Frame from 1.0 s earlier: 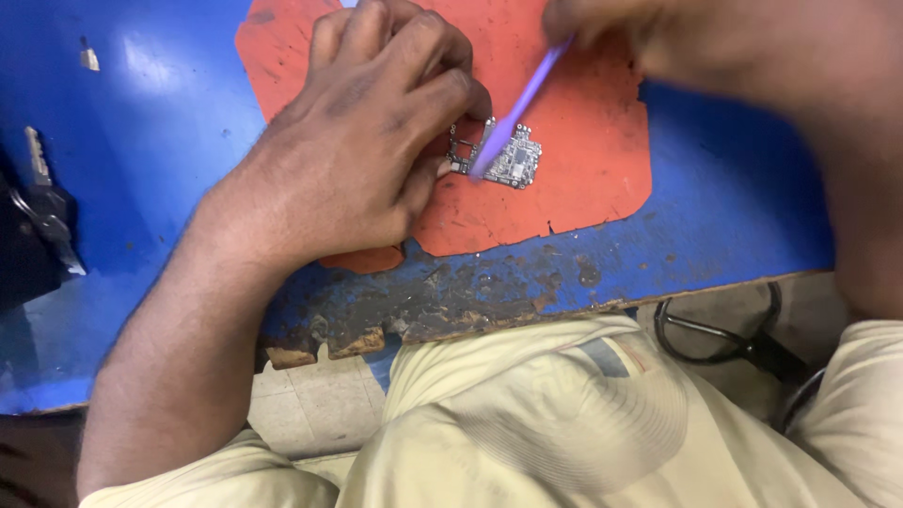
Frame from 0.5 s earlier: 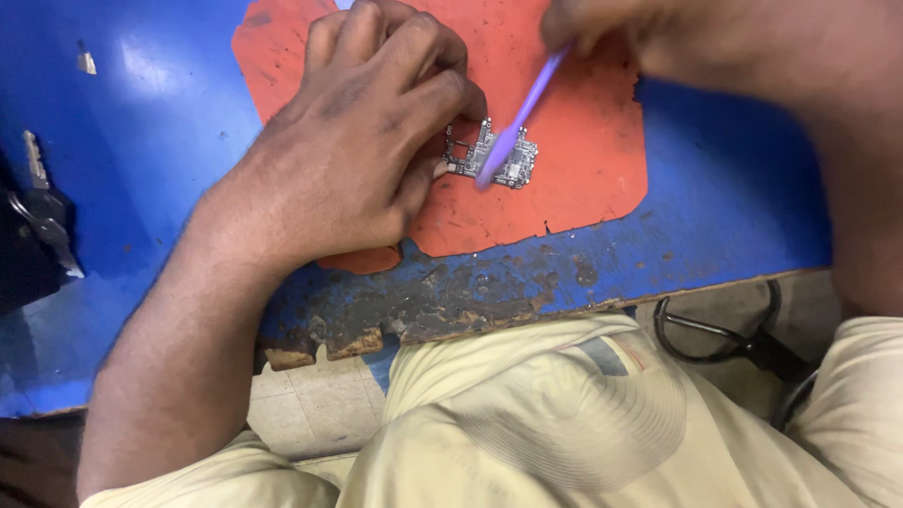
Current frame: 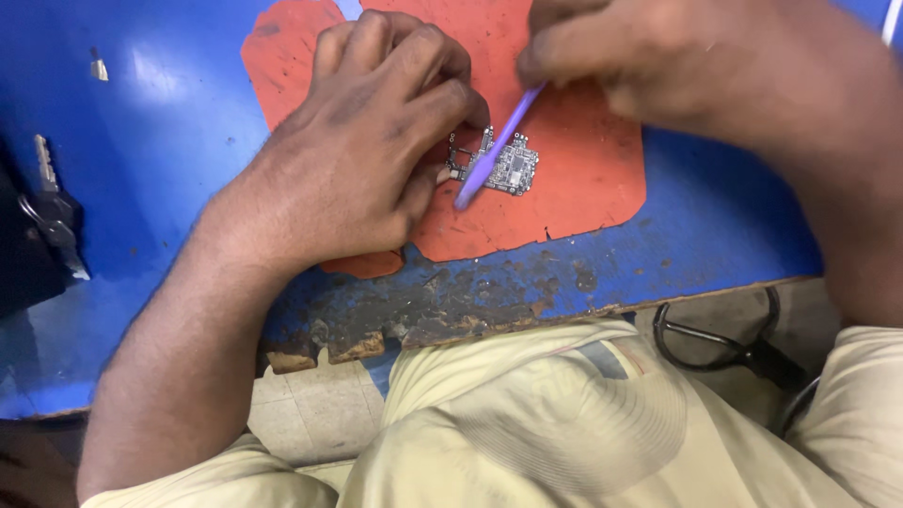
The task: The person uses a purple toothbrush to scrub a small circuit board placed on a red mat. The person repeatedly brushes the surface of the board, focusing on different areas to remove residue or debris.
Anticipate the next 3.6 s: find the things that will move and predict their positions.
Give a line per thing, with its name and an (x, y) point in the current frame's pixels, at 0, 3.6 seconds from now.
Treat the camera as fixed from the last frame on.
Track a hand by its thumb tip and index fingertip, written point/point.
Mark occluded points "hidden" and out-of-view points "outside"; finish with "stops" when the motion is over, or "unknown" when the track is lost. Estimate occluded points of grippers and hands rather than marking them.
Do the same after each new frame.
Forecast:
purple toothbrush: (506, 130) (539, 85)
small circuit board: (499, 164) (497, 140)
left hand: (427, 167)/(468, 126) (470, 191)/(491, 89)
right hand: (622, 68)/(557, 57) (626, 11)/(617, 36)

